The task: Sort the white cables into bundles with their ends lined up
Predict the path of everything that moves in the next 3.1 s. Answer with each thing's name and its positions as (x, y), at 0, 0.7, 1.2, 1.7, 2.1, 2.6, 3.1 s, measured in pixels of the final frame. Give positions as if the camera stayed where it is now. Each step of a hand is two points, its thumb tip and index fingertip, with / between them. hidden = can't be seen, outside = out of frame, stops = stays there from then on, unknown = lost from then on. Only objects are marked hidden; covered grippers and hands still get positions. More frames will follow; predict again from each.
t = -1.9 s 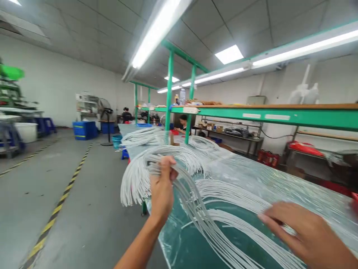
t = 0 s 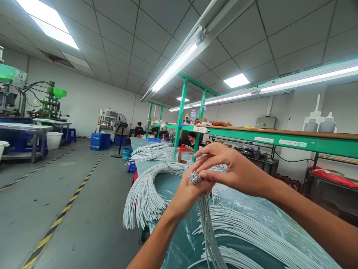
thick bundle of white cables: (205, 217) (203, 215) (200, 215) (198, 218) (200, 220) (200, 223) (202, 225)
left hand: (217, 180)/(212, 171) (215, 183)/(212, 193) (210, 186)/(209, 193) (212, 187)/(208, 188) (216, 187)/(219, 174) (221, 185)/(223, 188) (214, 190)/(216, 190)
right hand: (203, 173)/(198, 176) (200, 178)/(201, 180) (202, 177)/(192, 174) (201, 182)/(190, 176) (208, 188)/(192, 168) (218, 186)/(200, 169) (214, 194)/(199, 176)

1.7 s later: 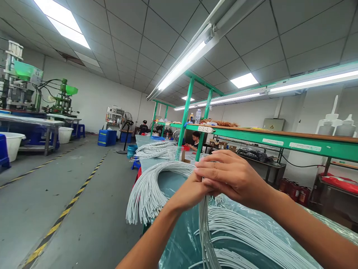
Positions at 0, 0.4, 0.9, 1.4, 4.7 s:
thick bundle of white cables: (204, 218) (205, 220) (205, 223) (207, 225) (183, 261)
left hand: (218, 187)/(213, 188) (223, 188)/(226, 174) (228, 186)/(229, 188) (220, 190)/(222, 190) (179, 229)/(180, 250)
right hand: (207, 181)/(196, 174) (215, 188)/(199, 166) (226, 186)/(207, 167) (221, 194)/(205, 175) unknown

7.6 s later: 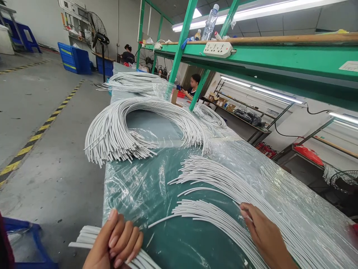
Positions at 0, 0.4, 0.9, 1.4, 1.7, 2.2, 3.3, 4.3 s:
small bunch of white cables: hidden (246, 233) (247, 235) (229, 241) (221, 237) (243, 234) (215, 235) (223, 241)
right hand: (243, 213)/(238, 209) (227, 220)/(221, 218) (228, 215)/(229, 221) (220, 229)/(203, 220) (214, 229)/(196, 221) (228, 215)/(222, 216) (208, 229)/(191, 218) (206, 232)/(209, 237)

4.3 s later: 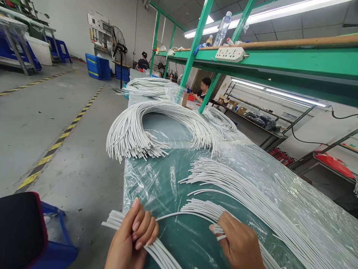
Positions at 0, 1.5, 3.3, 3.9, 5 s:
small bunch of white cables: (232, 239) (187, 222) (287, 231) (208, 232) (209, 235)
left hand: (143, 199)/(137, 229) (145, 196)/(156, 206) (142, 203)/(141, 226) stops
right hand: (216, 229)/(218, 235) (178, 220)/(161, 206) (257, 220)/(240, 211) (199, 218)/(186, 211) (203, 221)/(196, 219)

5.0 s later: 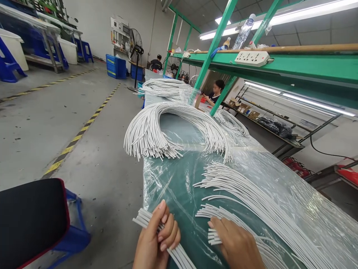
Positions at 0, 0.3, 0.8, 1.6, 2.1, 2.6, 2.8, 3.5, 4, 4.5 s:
small bunch of white cables: (228, 242) (230, 243) (233, 246) (216, 244) (227, 250) (219, 238) (219, 230) (217, 241) (215, 257) (218, 244)
right hand: (221, 226)/(213, 223) (234, 230)/(218, 216) (219, 226)/(218, 232) (207, 226)/(202, 221) (212, 233)/(211, 226) (220, 224)/(207, 214) (219, 217)/(209, 213) (212, 224)/(207, 217) (213, 232)/(205, 227) (207, 223)/(212, 230)

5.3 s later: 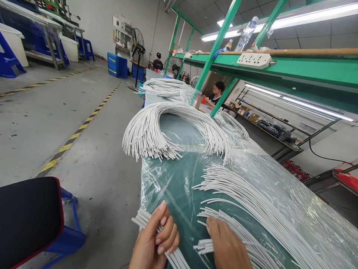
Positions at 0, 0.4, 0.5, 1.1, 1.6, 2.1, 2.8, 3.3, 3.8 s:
small bunch of white cables: (217, 247) (219, 257) (218, 250) (214, 236) (218, 258) (217, 242) (221, 259) (212, 248) (223, 263)
right hand: (215, 228)/(207, 222) (205, 230)/(212, 244) (207, 227)/(209, 230) (213, 222)/(205, 224) (210, 237)/(205, 230) (222, 226)/(210, 210) (207, 233)/(214, 248) (217, 229)/(203, 214) (225, 237)/(215, 221)

